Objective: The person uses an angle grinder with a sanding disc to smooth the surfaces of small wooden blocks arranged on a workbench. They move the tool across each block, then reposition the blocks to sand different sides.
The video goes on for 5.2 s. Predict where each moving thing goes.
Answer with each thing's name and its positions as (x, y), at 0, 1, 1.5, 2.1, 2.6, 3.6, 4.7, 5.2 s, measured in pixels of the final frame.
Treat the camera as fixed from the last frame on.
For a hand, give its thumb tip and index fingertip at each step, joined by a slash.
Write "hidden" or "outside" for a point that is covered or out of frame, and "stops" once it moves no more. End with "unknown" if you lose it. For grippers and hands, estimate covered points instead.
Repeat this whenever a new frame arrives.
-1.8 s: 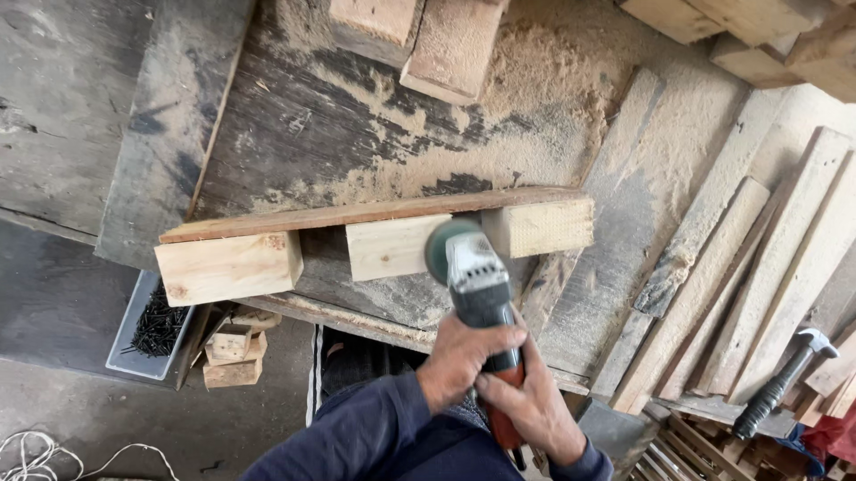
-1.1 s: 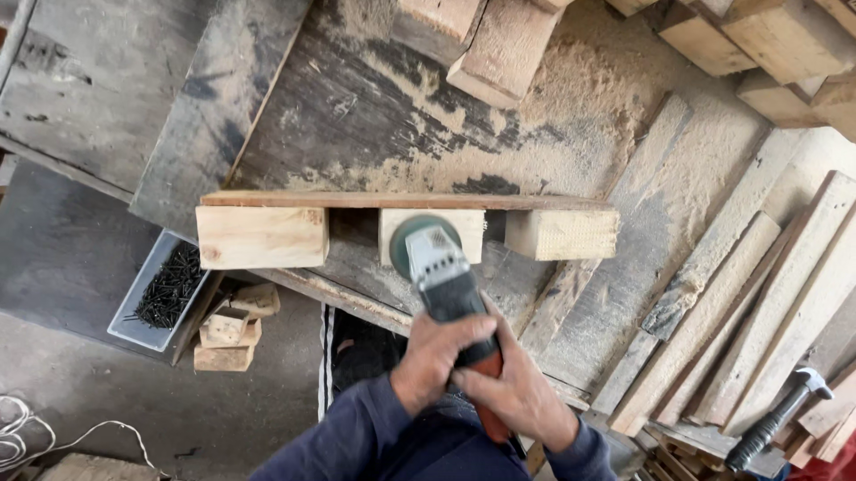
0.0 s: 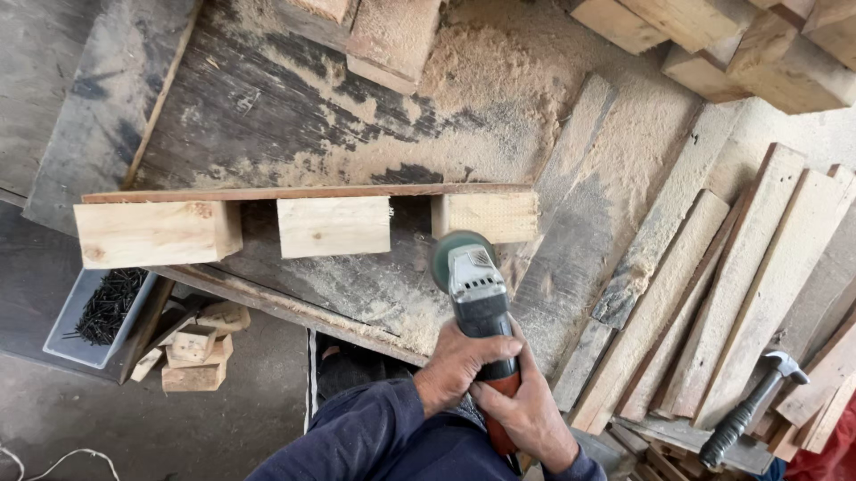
red and black angle grinder: (484, 329) (463, 320) (488, 301) (504, 313) (499, 316) (496, 321) (537, 319) (546, 315)
left hand: (515, 346)/(508, 329) (500, 331)/(493, 320) (524, 310)/(517, 303) (544, 321)/(531, 312) (533, 330)/(523, 318) (527, 337)/(517, 323) (572, 338)/(561, 320) (581, 336)/(571, 318)
right hand: (475, 385)/(508, 315) (449, 378)/(486, 329) (488, 367)/(509, 317) (505, 367)/(524, 292) (503, 379)/(515, 306) (498, 382)/(511, 308) (531, 373)/(550, 313) (534, 373)/(572, 304)

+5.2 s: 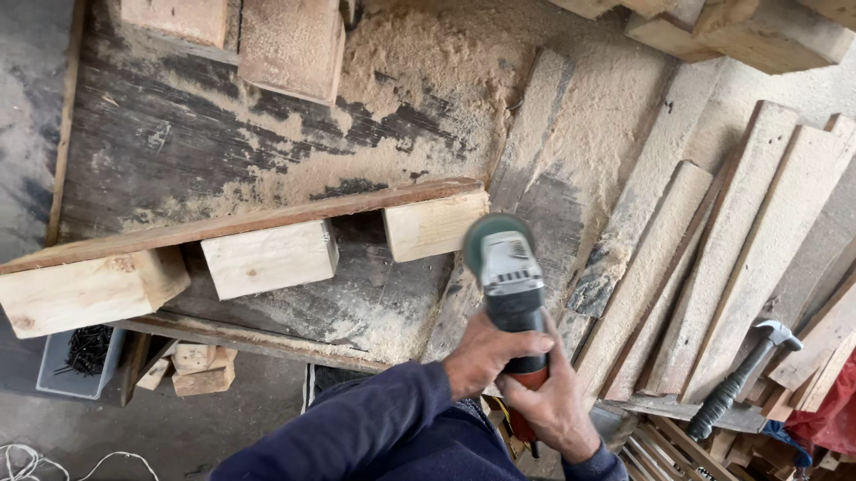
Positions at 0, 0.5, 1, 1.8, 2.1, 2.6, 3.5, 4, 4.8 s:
red and black angle grinder: (515, 318) (485, 318) (514, 319) (467, 307) (489, 309) (516, 308) (453, 296) (501, 296) (449, 305)
left hand: (547, 343)/(540, 319) (515, 339)/(509, 313) (544, 343)/(540, 321) (499, 328)/(493, 307) (520, 330)/(511, 302) (547, 331)/(539, 309) (483, 315)/(480, 293) (534, 313)/(527, 292) (481, 326)/(479, 306)
right hand: (505, 378)/(545, 300) (480, 378)/(514, 295) (505, 377)/(543, 310) (467, 369)/(498, 284) (483, 370)/(521, 287) (507, 369)/(544, 294) (459, 361)/(486, 274) (494, 355)/(528, 278) (461, 375)/(484, 285)

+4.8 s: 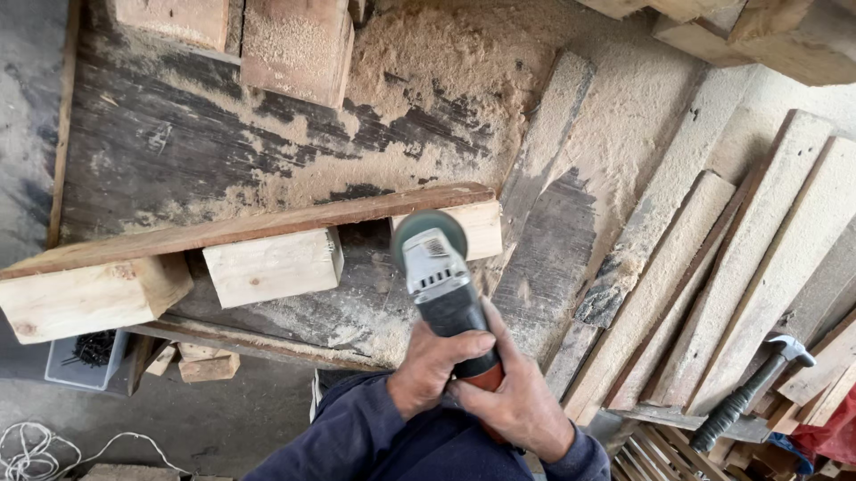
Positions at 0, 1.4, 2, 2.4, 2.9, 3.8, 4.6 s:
red and black angle grinder: (453, 315) (520, 307) (509, 333) (474, 341) (469, 317) (422, 362) (503, 354)
left hand: (486, 341)/(484, 317) (556, 326)/(547, 314) (546, 350)/(537, 330) (505, 349)/(498, 327) (494, 326)/(492, 306) (452, 377)/(448, 367) (528, 399)/(525, 350)
right hand: (464, 387)/(491, 294) (515, 374)/(532, 327) (503, 393)/(525, 319) (474, 398)/(496, 312) (471, 373)/(483, 313) (421, 430)/(442, 367) (480, 394)/(503, 340)

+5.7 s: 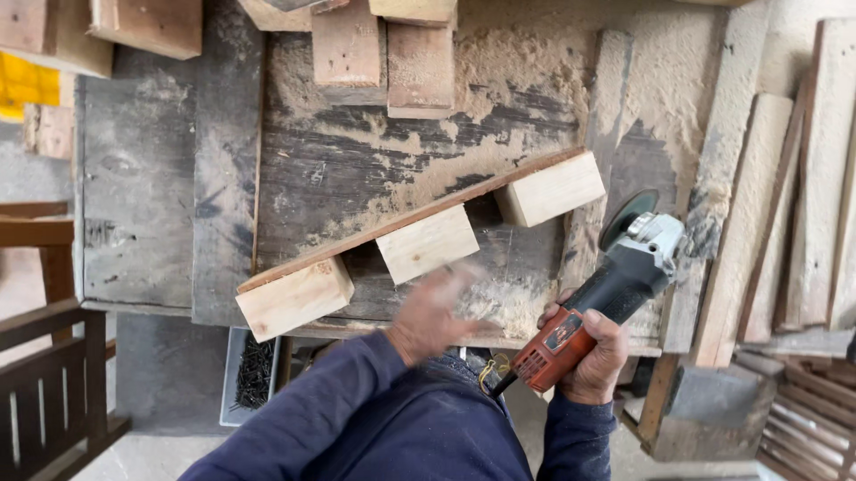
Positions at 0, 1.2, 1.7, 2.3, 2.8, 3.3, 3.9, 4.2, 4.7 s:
red and black angle grinder: (610, 294) (635, 276) (636, 253) (618, 268) (606, 301) (576, 287) (612, 297) (599, 219) (504, 292)
wooden slat with three attached blocks: (424, 237) (402, 188) (358, 253) (394, 220) (443, 167) (427, 231) (432, 236) stops
left hand: (501, 334)/(488, 279) (435, 181)/(340, 176) (369, 226)/(286, 264) (422, 254)/(409, 163) (471, 179)/(442, 110) (452, 262)/(427, 192) (557, 369)/(526, 310) (586, 346)/(594, 308) (520, 386)/(474, 319)
right hand: (591, 316)/(570, 294) (625, 306)/(608, 277) (631, 286)/(616, 253) (607, 299)/(596, 266) (592, 327)/(575, 303) (558, 316)/(550, 291) (596, 327)/(603, 292) (592, 251)/(574, 234) (497, 346)/(512, 285)

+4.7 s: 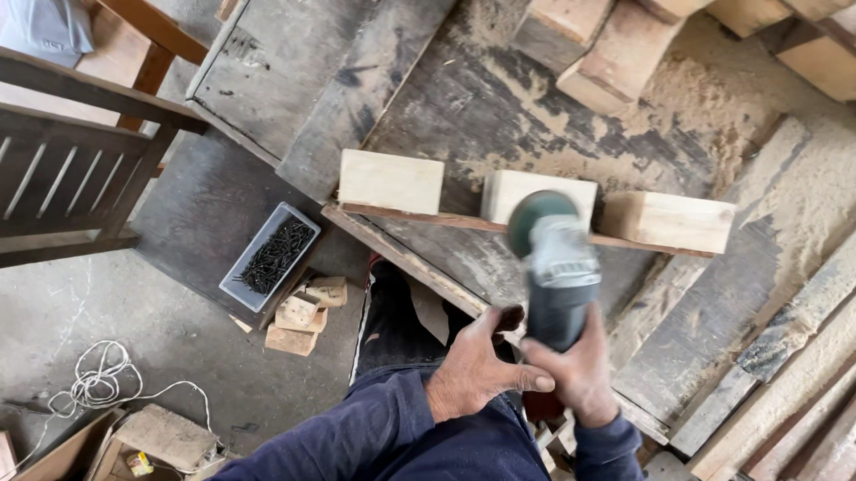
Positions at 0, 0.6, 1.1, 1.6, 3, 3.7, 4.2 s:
red and black angle grinder: (556, 301) (376, 297) (389, 289) (433, 295) (500, 309) (545, 318) (491, 303)
left hand: (549, 387)/(518, 309) (404, 316)/(410, 302) (415, 301)/(418, 288) (465, 309)/(465, 300) (535, 327)/(529, 318) (585, 337)/(577, 328) (526, 317)/(521, 311)
right hand: (527, 346)/(564, 300) (394, 383)/(416, 288) (410, 373)/(432, 282) (454, 383)/(474, 297) (514, 398)/(534, 317) (556, 402)/(578, 328) (516, 387)/(530, 303)

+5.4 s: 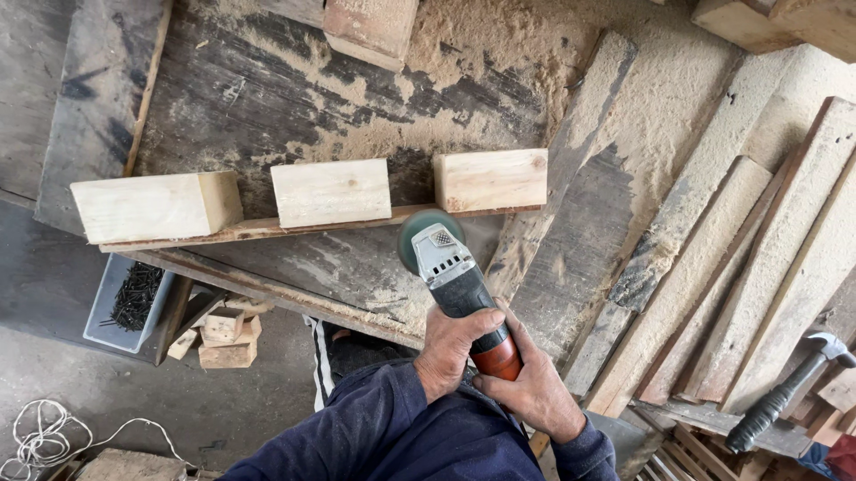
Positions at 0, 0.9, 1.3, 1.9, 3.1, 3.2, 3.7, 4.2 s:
red and black angle grinder: (463, 297) (521, 299) (527, 298) (557, 319) (490, 297) (489, 292) (470, 306) (456, 305)
left hand: (496, 317)/(491, 306) (560, 322)/(550, 309) (567, 322)/(556, 310) (585, 340)/(577, 326) (380, 364)/(418, 316) (381, 360)/(411, 316) outside unknown
right hand: (477, 382)/(498, 299) (524, 378)/(548, 317) (528, 378)/(554, 313) (517, 371)/(548, 347) (475, 308)/(459, 284) (470, 305)/(458, 281) (446, 315)/(448, 296) (425, 312)/(447, 291)

